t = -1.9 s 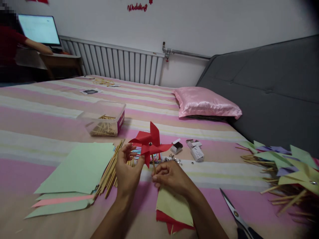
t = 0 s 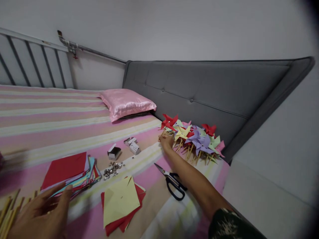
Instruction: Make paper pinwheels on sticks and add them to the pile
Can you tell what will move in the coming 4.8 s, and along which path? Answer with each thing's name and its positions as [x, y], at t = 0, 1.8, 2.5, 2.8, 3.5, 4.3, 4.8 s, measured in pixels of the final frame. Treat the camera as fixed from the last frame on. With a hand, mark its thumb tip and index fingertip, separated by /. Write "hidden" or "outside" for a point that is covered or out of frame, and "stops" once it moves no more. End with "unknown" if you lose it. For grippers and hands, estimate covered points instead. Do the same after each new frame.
red paper pinwheel: hidden hidden hidden [119, 125] [74, 195] [85, 192] [86, 195]
wooden stick: hidden hidden hidden [116, 144] [93, 212] [97, 221] [98, 222]
silver thumbtack: hidden hidden hidden hidden [73, 193] [89, 193] hidden

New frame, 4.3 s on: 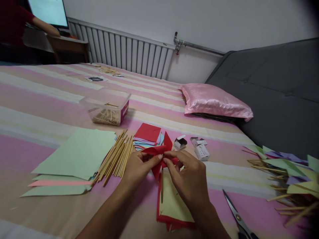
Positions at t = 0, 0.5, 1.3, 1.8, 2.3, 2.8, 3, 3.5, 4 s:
red paper pinwheel: [160, 153] [160, 156] [161, 157] [161, 158] [162, 160] [161, 158] [161, 157] [164, 159] [161, 158]
wooden stick: [162, 186] [161, 187] [158, 188] [157, 188] [155, 189] hidden hidden hidden hidden
left hand: [165, 156]/[165, 153] [164, 160]/[165, 156] [166, 163]/[167, 158] [167, 172]/[169, 158] [166, 173]/[170, 160] [166, 169]/[170, 158] [165, 167]/[169, 156] [170, 171]/[171, 161] [165, 167]/[167, 157]
right hand: [168, 159]/[164, 155] [166, 161]/[165, 158] [166, 164]/[168, 162] [167, 165]/[169, 163] [167, 168]/[170, 166] [165, 165]/[169, 164] [166, 163]/[167, 161] [167, 168]/[169, 166] [168, 164]/[169, 163]

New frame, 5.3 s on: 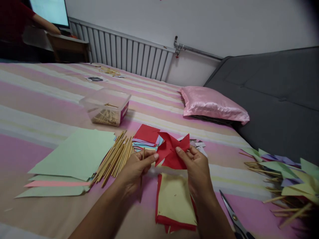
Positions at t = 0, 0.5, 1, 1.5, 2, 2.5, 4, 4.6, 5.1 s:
red paper pinwheel: [172, 151] [167, 157] [165, 159] [161, 158] [158, 162] [161, 159] [161, 153] [159, 154] [161, 162]
wooden stick: [143, 174] [142, 175] [142, 175] [139, 177] [138, 178] [139, 176] [145, 179] [147, 182] [138, 180]
left hand: [160, 153]/[157, 156] [161, 152]/[156, 162] [166, 157]/[159, 157] [157, 150]/[153, 154] [156, 150]/[153, 156] [159, 156]/[156, 154] [163, 155]/[151, 162] [160, 154]/[145, 162] [159, 163]/[157, 156]
right hand: [177, 147]/[178, 143] [171, 151]/[171, 146] [169, 152]/[169, 149] [178, 152]/[171, 145] [171, 158]/[168, 161] [178, 146]/[177, 140] [163, 156]/[168, 160] [163, 158]/[170, 158] [177, 159]/[174, 157]

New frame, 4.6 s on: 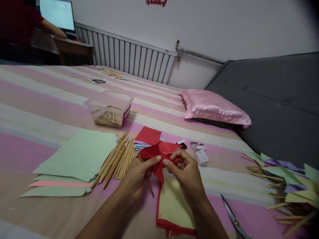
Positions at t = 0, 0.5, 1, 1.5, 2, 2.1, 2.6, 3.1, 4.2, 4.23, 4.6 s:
red paper pinwheel: [161, 157] [163, 165] [162, 168] [164, 171] [164, 170] [164, 170] [164, 169] [164, 169] [160, 164] stops
wooden stick: [149, 184] [140, 182] [141, 185] hidden hidden hidden hidden hidden [140, 185] stops
left hand: [162, 156]/[148, 164] [161, 165]/[159, 159] [165, 170]/[163, 165] [170, 175]/[168, 170] [171, 179]/[172, 167] [172, 179]/[172, 167] [169, 176]/[168, 171] [172, 177]/[171, 165] [164, 166]/[160, 169] stops
right hand: [165, 160]/[172, 160] [179, 162]/[176, 160] [174, 167]/[173, 170] [167, 174]/[170, 175] [169, 173]/[172, 173] [169, 172]/[172, 172] [167, 171]/[172, 167] [167, 172]/[172, 167] [170, 163]/[166, 162] [170, 163]/[165, 162] [168, 165]/[162, 162]

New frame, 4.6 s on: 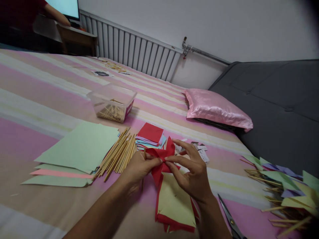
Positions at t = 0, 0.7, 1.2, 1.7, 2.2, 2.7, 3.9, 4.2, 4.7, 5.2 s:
red paper pinwheel: [162, 160] [162, 152] [162, 150] [159, 149] [160, 148] [160, 149] [159, 149] [159, 149] [164, 151] [164, 151]
wooden stick: [143, 179] [143, 174] [147, 172] [144, 171] [144, 171] [145, 171] [143, 171] [143, 172] hidden hidden
silver thumbtack: [196, 188] [196, 188] [192, 173] [190, 165] [190, 155] [187, 156] [186, 159] [178, 156] [165, 157] [165, 158]
left hand: [167, 161]/[161, 165] [165, 154]/[162, 148] [165, 152]/[161, 147] [163, 151]/[159, 145] [163, 150]/[159, 146] [163, 150]/[159, 145] [162, 150]/[159, 145] [163, 150]/[160, 146] [167, 156]/[166, 151] [167, 157]/[166, 151]
right hand: [171, 162]/[165, 159] [195, 153]/[189, 145] [198, 190]/[197, 182] [196, 169]/[191, 166] [192, 157]/[189, 155] [191, 157]/[186, 156] [190, 159]/[187, 158] [181, 157]/[181, 156] [168, 158]/[166, 157] [168, 157]/[167, 158]

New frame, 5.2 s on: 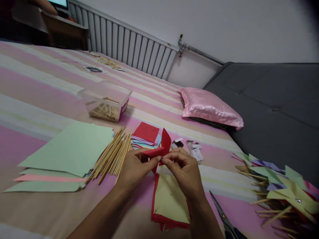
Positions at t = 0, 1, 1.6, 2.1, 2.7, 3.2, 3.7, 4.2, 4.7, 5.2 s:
red paper pinwheel: [160, 152] [166, 157] [172, 154] [173, 168] [167, 168] [166, 168] [169, 162] [170, 164] [171, 175] [175, 141]
wooden stick: hidden hidden [146, 164] [158, 156] [157, 159] [157, 159] [159, 158] [160, 159] [162, 164] [156, 155]
silver thumbtack: [161, 159] hidden hidden hidden hidden hidden hidden hidden hidden [175, 141]
left hand: [163, 159]/[163, 152] [163, 163]/[164, 164] [160, 162]/[159, 151] [164, 161]/[170, 155] [162, 162]/[171, 153] [163, 162]/[172, 154] [164, 162]/[173, 156] [165, 164]/[174, 162] [167, 169]/[180, 164] [157, 157]/[160, 165]
right hand: [164, 158]/[163, 160] [164, 161]/[164, 159] [172, 155]/[171, 155] [172, 167]/[172, 167] [175, 163]/[174, 162] [175, 164]/[175, 163] [173, 163]/[178, 157] [173, 164]/[174, 159] [179, 168]/[179, 165] [189, 146]/[187, 141]

